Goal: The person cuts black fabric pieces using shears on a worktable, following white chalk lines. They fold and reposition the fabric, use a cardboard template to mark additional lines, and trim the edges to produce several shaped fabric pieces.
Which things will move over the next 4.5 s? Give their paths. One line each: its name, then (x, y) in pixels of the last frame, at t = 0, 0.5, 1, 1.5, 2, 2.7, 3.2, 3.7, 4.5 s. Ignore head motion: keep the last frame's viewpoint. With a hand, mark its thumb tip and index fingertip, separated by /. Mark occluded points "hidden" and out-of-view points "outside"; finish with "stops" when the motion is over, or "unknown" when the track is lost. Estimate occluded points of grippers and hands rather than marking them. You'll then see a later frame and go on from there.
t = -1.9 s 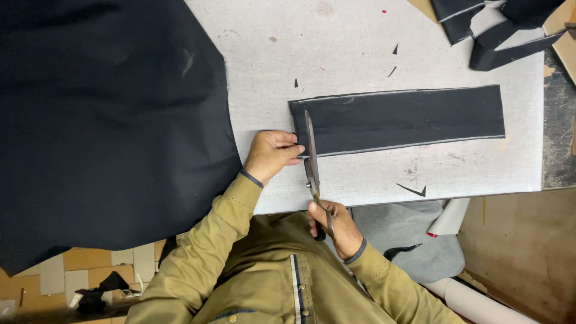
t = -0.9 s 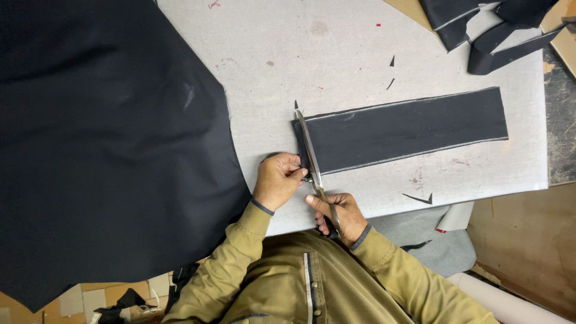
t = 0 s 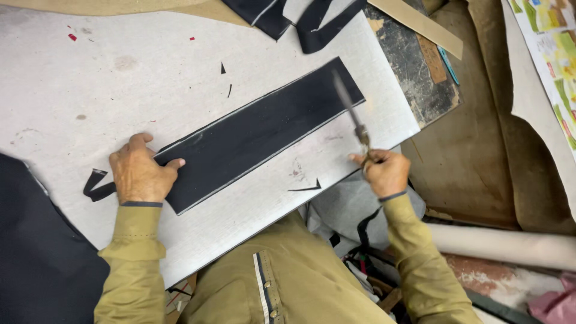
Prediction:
large metal tailor's shears: (360, 131) (383, 64) (383, 73) (383, 73) (381, 72) (387, 162) (352, 170) stops
long black fabric panel with chalked edges: (259, 135) (255, 133) (207, 129) (232, 117) (248, 124) (253, 124) (257, 124) stops
left hand: (183, 163)/(150, 142) (178, 166)/(149, 170) unknown
right hand: (353, 157)/(365, 166) (381, 87)/(383, 75) (343, 119)/(336, 117) (344, 129)/(346, 124) (386, 103)/(393, 89) (409, 169)/(412, 163) (375, 186)/(379, 180) (374, 185)/(380, 183) (372, 188)/(388, 181)

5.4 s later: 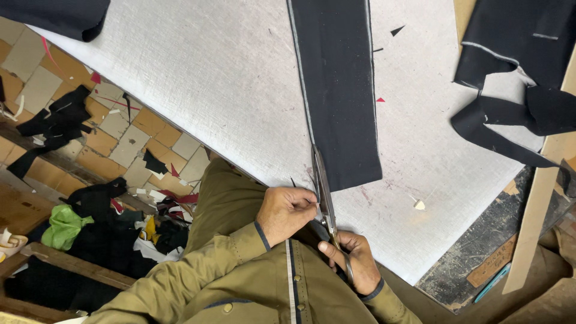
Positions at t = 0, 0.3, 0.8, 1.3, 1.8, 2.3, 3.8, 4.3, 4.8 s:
large metal tailor's shears: (327, 213) (327, 204) (326, 203) (325, 205) (324, 189) (329, 214) (446, 154) stops
long black fabric panel with chalked edges: (337, 90) (336, 86) (334, 89) (334, 85) (335, 83) (334, 78) outside outside outside
left hand: (314, 207)/(317, 201) (316, 208)/(317, 202) (316, 207)/(316, 203) (315, 207)/(316, 205) (315, 210)/(316, 206) (307, 182)/(290, 186) outside outside outside
right hand: (321, 244)/(326, 254) (324, 233)/(323, 239) (321, 235)/(324, 244) (321, 237)/(324, 247) (321, 217)/(318, 224) (330, 247)/(339, 253) (374, 184)/(397, 182) stops

